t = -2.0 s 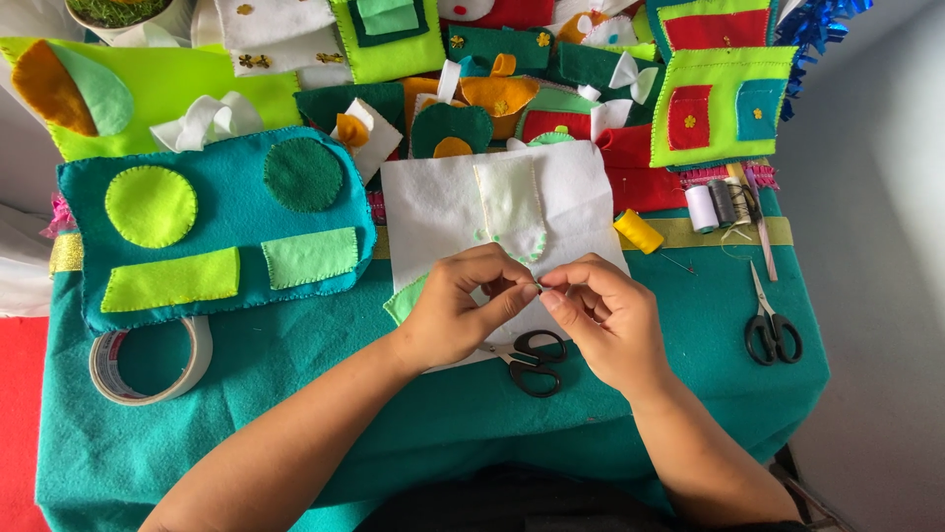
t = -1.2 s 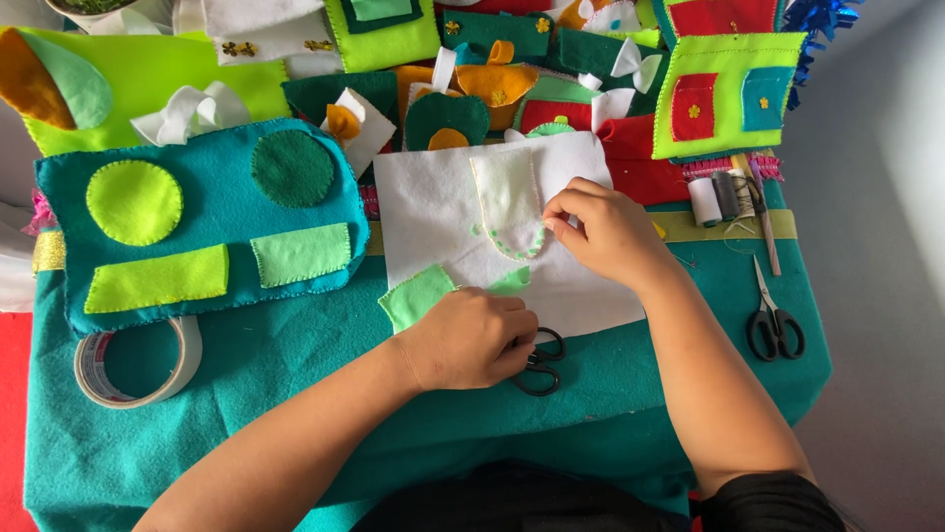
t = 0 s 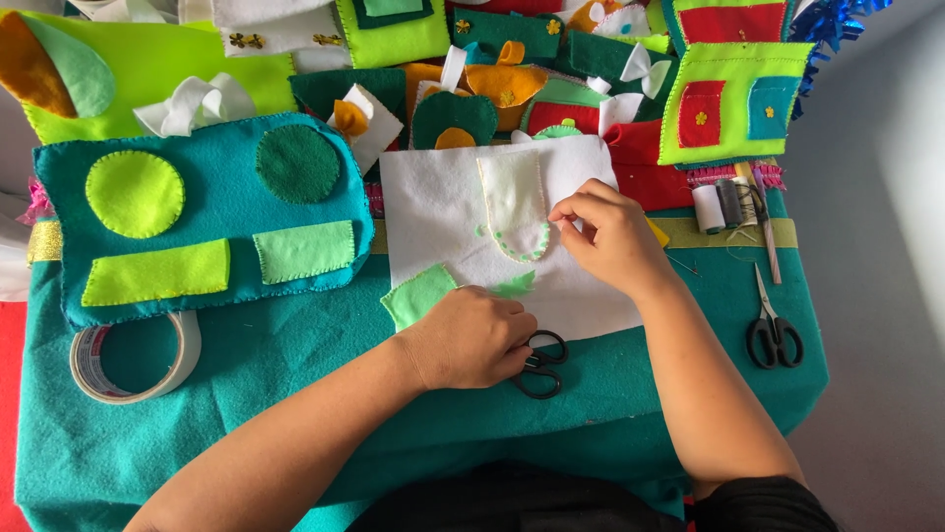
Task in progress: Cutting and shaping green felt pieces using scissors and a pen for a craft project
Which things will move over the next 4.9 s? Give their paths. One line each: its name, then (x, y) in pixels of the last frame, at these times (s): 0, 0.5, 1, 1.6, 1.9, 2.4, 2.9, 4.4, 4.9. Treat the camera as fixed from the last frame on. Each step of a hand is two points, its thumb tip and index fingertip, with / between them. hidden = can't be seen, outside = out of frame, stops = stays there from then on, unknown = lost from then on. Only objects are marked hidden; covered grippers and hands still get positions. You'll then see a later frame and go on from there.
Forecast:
black-handled scissors: (537, 364) (537, 364) (537, 364) (537, 364) (537, 364) (540, 369) (594, 362) (641, 357) (647, 345)
small light green felt strip: (514, 285) (514, 285) (514, 285) (514, 285) (515, 285) (454, 186) (479, 249) (517, 317) (525, 313)
left hand: (525, 352)/(507, 347) (526, 352)/(507, 347) (526, 352)/(508, 346) (517, 287)/(494, 282) (501, 294)/(502, 276) (437, 194)/(447, 191) (470, 270)/(483, 254) (511, 325)/(514, 294) (511, 324)/(510, 275)
right hand: (562, 221)/(555, 222) (565, 220)/(551, 221) (569, 220)/(553, 225) (585, 211)/(572, 210) (564, 379)/(560, 350) (546, 394)/(565, 363) (602, 371)/(603, 356) (649, 356)/(634, 334) (651, 343)/(642, 322)

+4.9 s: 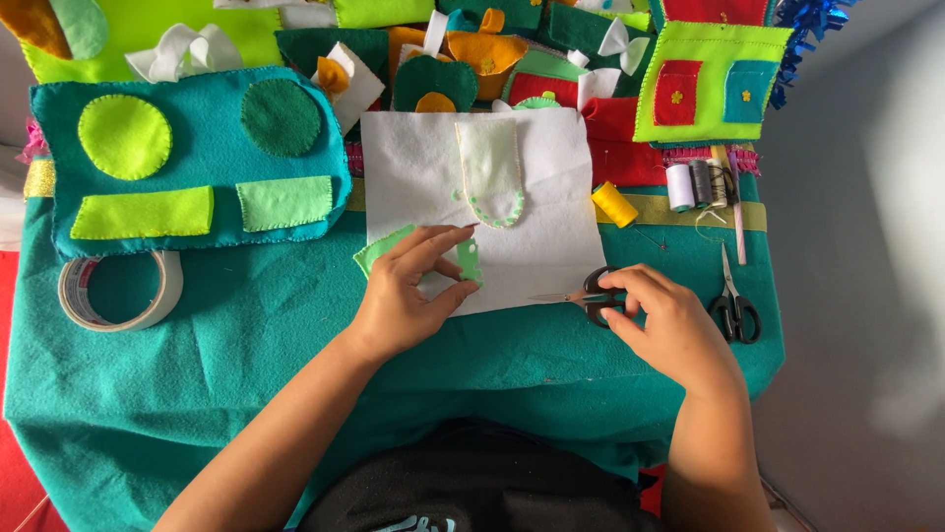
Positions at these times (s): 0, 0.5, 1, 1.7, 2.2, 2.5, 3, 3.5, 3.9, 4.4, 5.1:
black-handled scissors: (589, 299) (606, 299) (594, 297) (595, 293) (534, 302) (547, 292) (542, 293) (552, 281) (513, 306) (521, 326) (498, 338)
light green felt square: (384, 251) (410, 254) (445, 255) (489, 309) (494, 307) (491, 296) (488, 300) (452, 265) (379, 234) (433, 252) (473, 284)
left hand: (472, 281)/(471, 232) (417, 250)/(413, 218) (434, 272)/(426, 208) (489, 310)/(482, 287) (483, 304)/(466, 290) (469, 288)/(462, 284) (489, 333)/(489, 320) (469, 298)/(460, 283) (425, 253)/(397, 225) (449, 278)/(435, 246) (465, 313)/(469, 296)
right hand: (610, 311)/(602, 291) (626, 314)/(623, 292) (608, 318)/(607, 288) (546, 312)/(585, 266) (492, 341)/(507, 286) (506, 329)/(521, 284) (506, 320)/(524, 287) (513, 300)/(535, 279) (488, 317)/(513, 303) (533, 338)/(534, 322) (503, 323)/(493, 298)

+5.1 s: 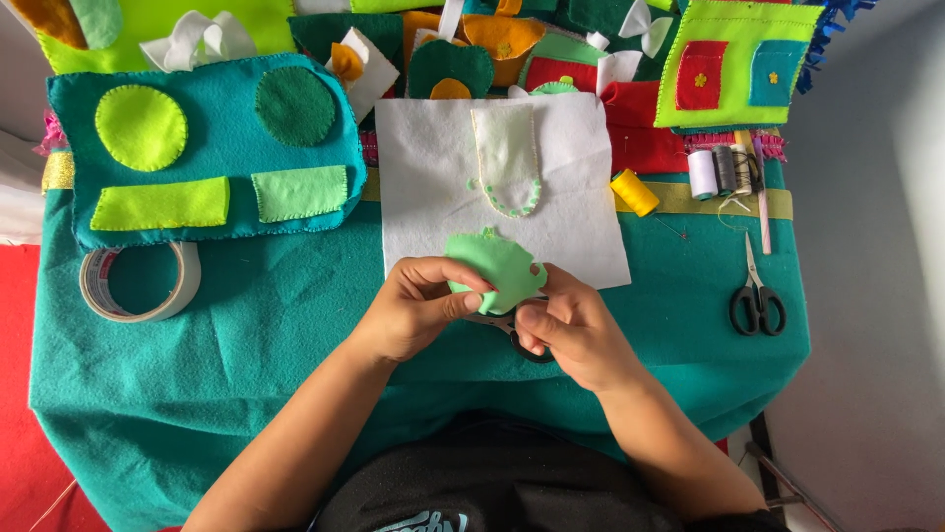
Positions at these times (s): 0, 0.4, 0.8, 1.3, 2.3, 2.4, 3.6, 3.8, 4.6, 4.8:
black-handled scissors: (515, 330) (515, 330) (515, 330) (533, 331) (539, 339) (539, 338) (549, 339) (566, 336) (548, 339) (558, 341)
light green felt square: (495, 272) (506, 269) (505, 279) (475, 239) (492, 238) (495, 241) (501, 244) (496, 238) (511, 247) (509, 243)
left hand: (482, 304)/(485, 286) (492, 287)/(493, 265) (496, 292)/(490, 278) (463, 264)/(458, 243) (497, 287)/(477, 248) (500, 290)/(481, 249) (506, 293)/(495, 248) (500, 288)/(488, 245) (514, 295)/(507, 248) (499, 291)/(504, 249)
right hand: (520, 314)/(509, 289) (530, 279)/(521, 282) (513, 285)/(522, 316) (556, 349)/(556, 323) (520, 385)/(528, 349) (518, 383)/(532, 347) (527, 375)/(557, 352) (527, 384)/(557, 359) (519, 386)/(545, 360) (535, 380)/(563, 352)

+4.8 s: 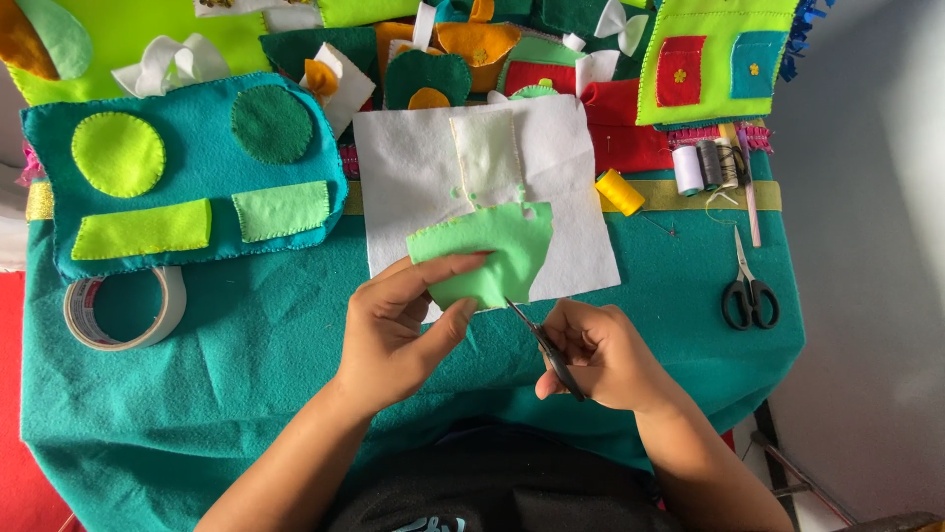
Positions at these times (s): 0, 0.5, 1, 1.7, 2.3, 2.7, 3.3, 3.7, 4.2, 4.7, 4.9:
black-handled scissors: (543, 347) (537, 361) (557, 341) (582, 292) (563, 298) (555, 308) (535, 339) stops
light green felt square: (484, 254) (485, 263) (450, 249) (492, 288) (502, 276) (484, 249) (467, 239) (460, 223) (471, 231) (483, 237) (480, 241)
left hand: (476, 303)/(479, 261) (498, 314)/(494, 288) (456, 293)/(459, 264) (484, 321)/(493, 264) (475, 292)/(489, 273) (483, 275)/(495, 239) (490, 290)/(468, 230) (484, 288)/(452, 215) (495, 296)/(456, 220) (504, 301)/(479, 229) (500, 298)/(480, 232)
right hand: (521, 388)/(550, 358) (524, 413)/(534, 378) (531, 379)/(555, 357) (543, 318)/(556, 286) (513, 325)/(536, 302) (518, 342)/(532, 324) (524, 385)/(522, 362) (524, 397)/(521, 363) (524, 397)/(517, 368) (521, 389)/(517, 353) (517, 392)/(512, 351)

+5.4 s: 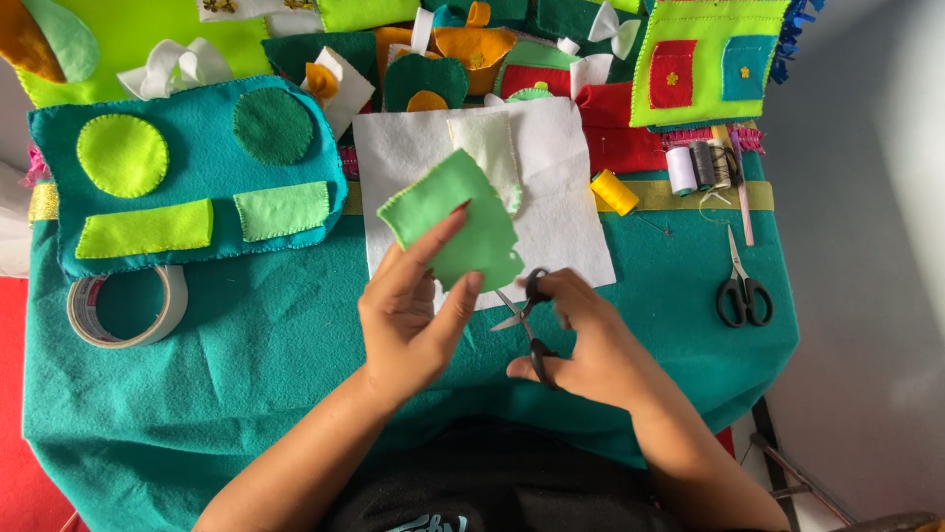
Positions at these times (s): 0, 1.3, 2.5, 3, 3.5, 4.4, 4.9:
black-handled scissors: (527, 321) (621, 314) stops
light green felt square: (453, 223) (509, 280) stops
pale pink pen: (744, 208) (875, 192) (887, 236) (718, 248) (574, 262) (785, 236) (888, 224)
purple pen cap: hidden (843, 139) hidden hidden (423, 256) stops
left hand: (475, 277)/(452, 218) (513, 298)/(507, 268) (529, 337)/(521, 348) (493, 294)/(492, 269) (508, 305)/(500, 271) (511, 307)/(488, 325) (505, 306)/(492, 254)
right hand: (502, 364)/(523, 293) (906, 246)/(900, 243) (911, 225)/(865, 233) (689, 251)/(683, 242) (534, 275)/(536, 274) (916, 217)/(922, 223) (932, 222)/(853, 209)

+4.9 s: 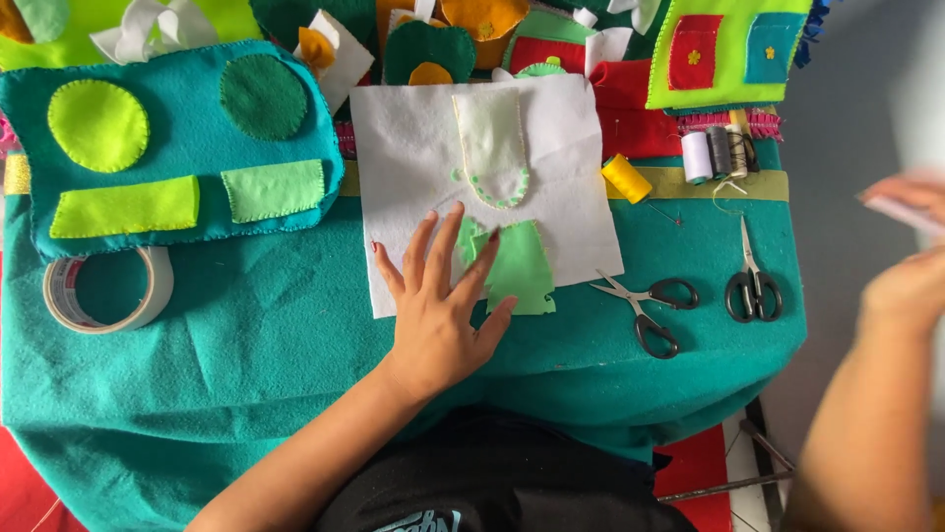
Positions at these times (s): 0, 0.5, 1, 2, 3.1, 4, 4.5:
pale pink pen: (907, 214) (606, 264) (569, 275) (575, 268) (573, 268) (661, 251) (609, 275)
left hand: (510, 292)/(498, 237) (521, 302)/(515, 249) (520, 303)/(514, 248) (519, 303)/(514, 249) (519, 303)/(514, 248) (510, 298)/(512, 251) (528, 312)/(527, 252)
right hand: outside/(873, 198) (559, 266)/(547, 267) (532, 270)/(527, 276) (541, 268)/(536, 275) (541, 269)/(535, 278) (626, 255)/(610, 272) (564, 270)/(557, 283)

